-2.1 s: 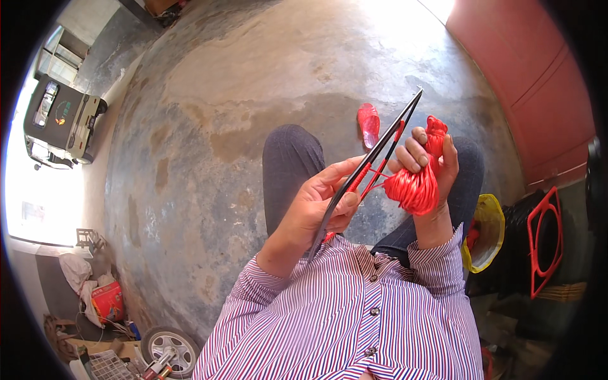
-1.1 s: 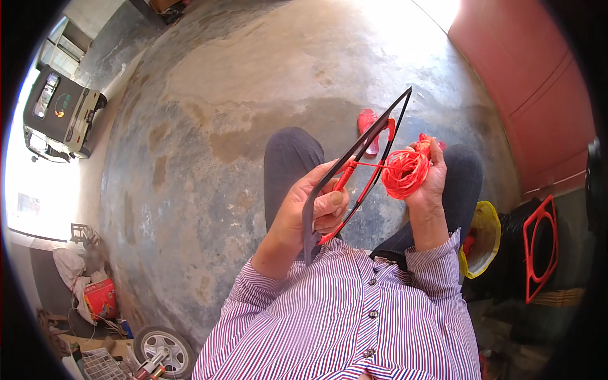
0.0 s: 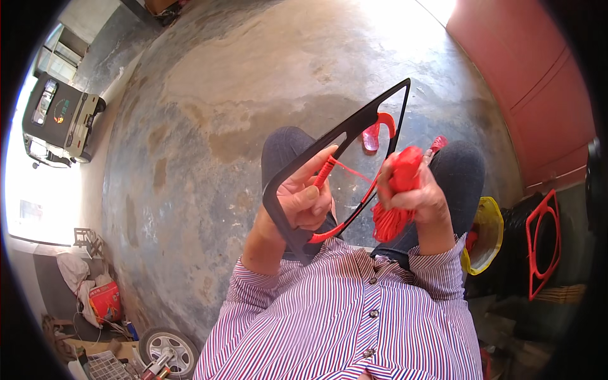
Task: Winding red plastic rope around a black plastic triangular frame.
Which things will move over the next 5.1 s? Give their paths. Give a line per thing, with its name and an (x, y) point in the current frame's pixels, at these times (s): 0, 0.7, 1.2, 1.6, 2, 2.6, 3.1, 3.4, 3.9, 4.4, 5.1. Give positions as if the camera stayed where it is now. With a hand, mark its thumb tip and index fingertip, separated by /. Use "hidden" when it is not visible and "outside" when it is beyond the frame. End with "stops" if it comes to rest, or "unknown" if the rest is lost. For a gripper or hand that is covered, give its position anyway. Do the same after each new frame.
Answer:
black plastic frame with partly red-wrapped ring: (343, 167) (339, 170) (367, 173) (396, 187) (413, 204) (424, 228) (405, 189) (353, 165) (358, 167) (358, 171) (370, 174)
bundle of red plastic rope: (397, 195) (378, 189) (368, 194) (375, 176) (376, 176) (376, 232) (338, 197) (317, 186) (408, 186) (398, 188) (389, 190)
left hand: (313, 190)/(331, 147) (307, 192)/(335, 165) (340, 210)/(365, 180) (362, 222)/(384, 189) (381, 236)/(398, 201) (357, 208)/(395, 197) (347, 217)/(375, 177) (322, 187)/(352, 164) (341, 206)/(350, 158) (335, 200)/(344, 160) (347, 199)/(369, 183)
right hand: (395, 202)/(383, 172) (370, 186)/(369, 166) (355, 189)/(354, 170) (368, 180)/(363, 163) (389, 154)/(371, 157) (400, 240)/(372, 232) (387, 167)/(365, 158) (373, 208)/(359, 176) (448, 162)/(418, 139) (412, 153)/(392, 160) (397, 154)/(381, 163)

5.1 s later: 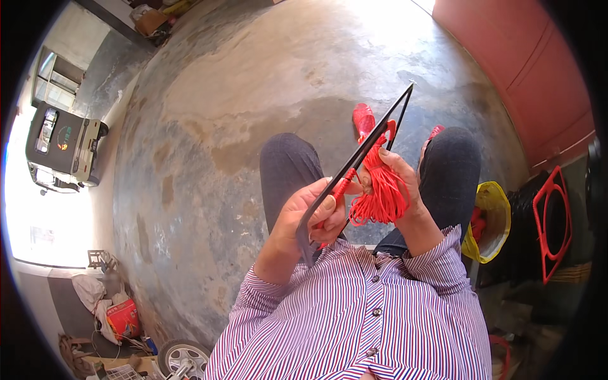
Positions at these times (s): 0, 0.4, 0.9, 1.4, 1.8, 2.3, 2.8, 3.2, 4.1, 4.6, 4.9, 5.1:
black plastic frame with partly red-wrapped ring: (354, 171) (371, 174) (397, 189) (411, 199) (414, 214) (385, 181) (347, 167) (350, 167) (348, 168) (347, 167) (351, 172) (351, 173)
bundle of red plastic rope: (381, 185) (380, 181) (370, 171) (367, 168) (371, 226) (345, 181) (317, 174) (364, 170) (399, 150) (404, 142) (417, 140) (427, 137)
left hand: (332, 198)/(356, 181) (350, 205)/(369, 180) (361, 223)/(381, 189) (364, 218)/(397, 194) (345, 191)/(378, 186) (336, 201)/(366, 184) (348, 199)/(349, 166) (339, 207)/(347, 165) (335, 200)/(341, 156) (335, 198)/(342, 154) (348, 193)/(354, 157) (348, 199)/(350, 156)
right hand: (384, 148)/(370, 159) (386, 147)/(372, 155) (377, 142)/(362, 148) (383, 144)/(355, 137) (381, 216)/(358, 218) (378, 159)/(362, 157) (352, 206)/(352, 166) (418, 162)/(395, 137) (451, 134)/(425, 125) (456, 131)/(435, 118) (463, 131)/(447, 118) (467, 130)/(452, 120)

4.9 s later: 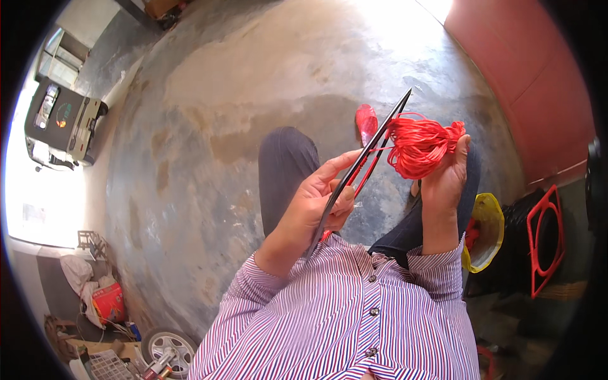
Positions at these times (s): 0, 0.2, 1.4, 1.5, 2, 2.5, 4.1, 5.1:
black plastic frame with partly red-wrapped ring: (357, 169) (357, 170) (335, 169) (333, 168) (334, 167) (318, 165) (316, 169) (350, 167)
bundle of red plastic rope: (422, 145) (432, 144) (370, 195) (370, 193) (374, 187) (380, 161) (367, 179) (359, 173)
left hand: (354, 189)/(361, 154) (353, 195)/(357, 154) (305, 191)/(322, 148) (305, 187)/(325, 151) (306, 188)/(341, 165) (289, 182)/(320, 159) (281, 184)/(323, 172) (321, 196)/(346, 165)
right hand: (468, 141)/(453, 127) (472, 141)/(458, 129) (375, 158)/(368, 157) (376, 157)/(369, 156) (381, 158)/(374, 153) (417, 143)/(402, 139) (382, 159)/(376, 153) (353, 148)/(355, 140)

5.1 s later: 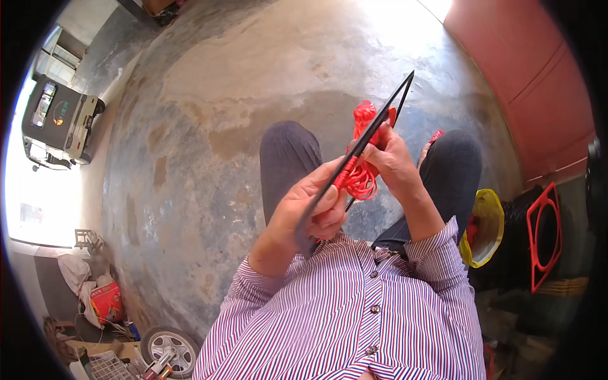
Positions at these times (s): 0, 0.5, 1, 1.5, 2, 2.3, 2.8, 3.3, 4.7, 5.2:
black plastic frame with partly red-wrapped ring: (357, 158) (404, 178) (402, 186) (413, 207) (341, 153) (326, 152) (327, 155) (306, 150) (274, 179) (257, 204)
bundle of red plastic rope: (363, 166) (351, 148) (359, 174) (373, 211) (313, 160) (308, 161) (412, 159) (383, 178) (311, 191) (295, 194)
left hand: (329, 187)/(352, 156) (341, 189)/(380, 176) (346, 190)/(375, 189) (332, 174)/(367, 169) (306, 175)/(328, 154) (321, 187)/(323, 161) (299, 175)/(313, 130) (258, 136)/(300, 149) (239, 173)/(267, 150) (225, 179)/(257, 161)
right hand: (358, 141)/(358, 133) (376, 114)/(335, 120) (363, 140)/(331, 132) (396, 198)/(371, 201) (375, 160)/(355, 141) (355, 195)/(346, 159) (443, 131)/(419, 119) (399, 144)/(373, 147) (291, 184)/(280, 178) (286, 177)/(269, 168)

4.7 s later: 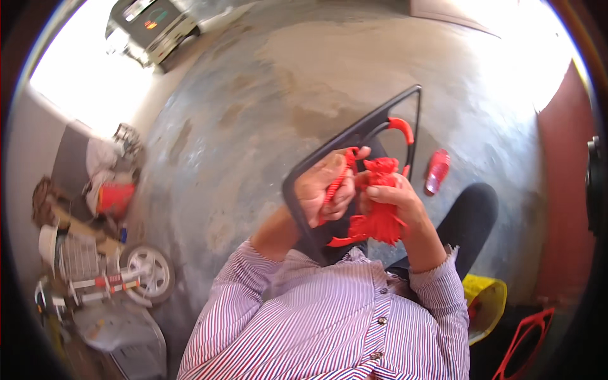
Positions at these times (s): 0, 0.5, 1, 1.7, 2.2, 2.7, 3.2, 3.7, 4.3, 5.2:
black plastic frame with partly red-wrapped ring: (359, 176) (333, 189) (315, 189) (320, 173) (372, 171) (407, 170) (411, 169) stops
bundle of red plastic rope: (381, 202) (369, 197) (376, 169) (366, 203) (401, 224) (422, 226) (419, 227) (413, 229) stops
left hand: (334, 155)/(364, 149) (321, 153)/(352, 154) (300, 153)/(324, 174) (287, 155)/(319, 157) (352, 147)/(366, 170) (387, 144)/(399, 166) (394, 146)/(402, 170) (396, 147)/(399, 175) stops
right hand: (370, 188)/(360, 178) (371, 180)/(359, 165) (381, 140)/(370, 127) (354, 204)/(353, 181) (393, 222)/(392, 205) (414, 223)/(414, 211) (408, 225)/(410, 211) (401, 227)/(402, 217) (403, 224)/(404, 214) (405, 223)/(405, 214)

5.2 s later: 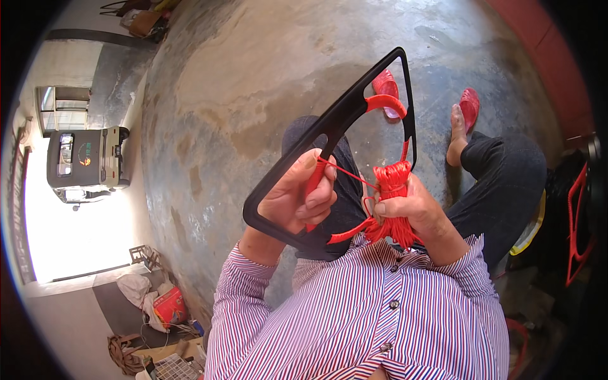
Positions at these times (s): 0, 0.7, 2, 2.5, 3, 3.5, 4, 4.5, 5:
black plastic frame with partly red-wrapped ring: (344, 158) (358, 159) (392, 173) (432, 199) (418, 197) (335, 164) (337, 163) (313, 165) (307, 169)
bundle of red plastic rope: (392, 204) (390, 201) (390, 154) (387, 212) (364, 198) (317, 153) (420, 147) (479, 144) (384, 168)
left hand: (305, 149)/(333, 172) (321, 169)/(357, 163) (355, 185)/(385, 165) (358, 177)/(401, 171) (341, 184)/(388, 162) (327, 177)/(332, 151) (285, 175)/(325, 132) (276, 166)/(283, 137) (267, 172)/(302, 166)
right hand: (378, 208)/(375, 193) (376, 199)/(374, 191) (398, 123)/(375, 128) (377, 168)/(358, 171) (380, 171)/(358, 175) (367, 187)/(358, 157) (469, 146)/(442, 115) (493, 111)/(468, 113) (376, 154)/(378, 150)

